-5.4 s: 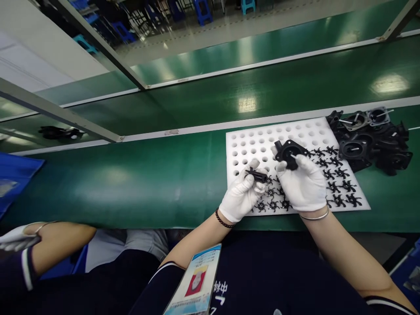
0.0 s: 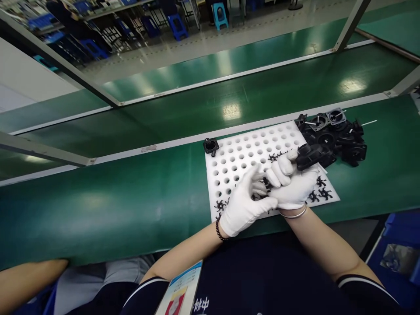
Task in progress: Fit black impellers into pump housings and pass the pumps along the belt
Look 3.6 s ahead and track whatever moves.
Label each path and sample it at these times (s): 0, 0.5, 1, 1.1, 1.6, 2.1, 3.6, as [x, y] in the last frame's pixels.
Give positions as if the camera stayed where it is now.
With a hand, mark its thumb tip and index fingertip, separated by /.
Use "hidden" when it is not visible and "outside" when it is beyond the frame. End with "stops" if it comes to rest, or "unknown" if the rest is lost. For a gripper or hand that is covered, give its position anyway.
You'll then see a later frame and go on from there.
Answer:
black pump housing with white shaft: [311, 156] [296, 151] [293, 150] [290, 147] [285, 163] [278, 176] [268, 182]
black impeller rotor: [267, 184] [267, 190] [266, 191] [265, 187] [250, 180] [255, 188] hidden
left hand: [276, 196]/[264, 170] [271, 192]/[264, 187] [275, 199]/[263, 185] [269, 193]/[260, 191] [255, 183]/[249, 169] [258, 194]/[259, 179] [269, 196]/[256, 167]
right hand: [308, 148]/[296, 160] [289, 145]/[285, 158] [286, 145]/[285, 157] [285, 146]/[284, 154] [283, 165]/[283, 155] [273, 178]/[288, 162] [280, 165]/[259, 167]

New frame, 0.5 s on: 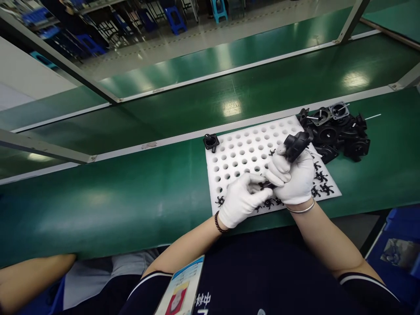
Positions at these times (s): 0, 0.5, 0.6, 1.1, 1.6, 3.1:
black pump housing with white shaft: [297, 145] [293, 144] [291, 142] [285, 158] [279, 171] [269, 177]
black impeller rotor: [268, 186] [266, 186] [265, 182] [250, 176] [255, 184] hidden
left hand: [271, 187]/[264, 182] [276, 194]/[264, 180] [269, 188]/[260, 186] [256, 178]/[249, 164] [258, 189]/[259, 174] [269, 191]/[256, 162]
right hand: [290, 139]/[285, 152] [287, 139]/[285, 151] [285, 140]/[285, 148] [284, 160]/[284, 149] [274, 172]/[289, 157] [281, 160]/[259, 162]

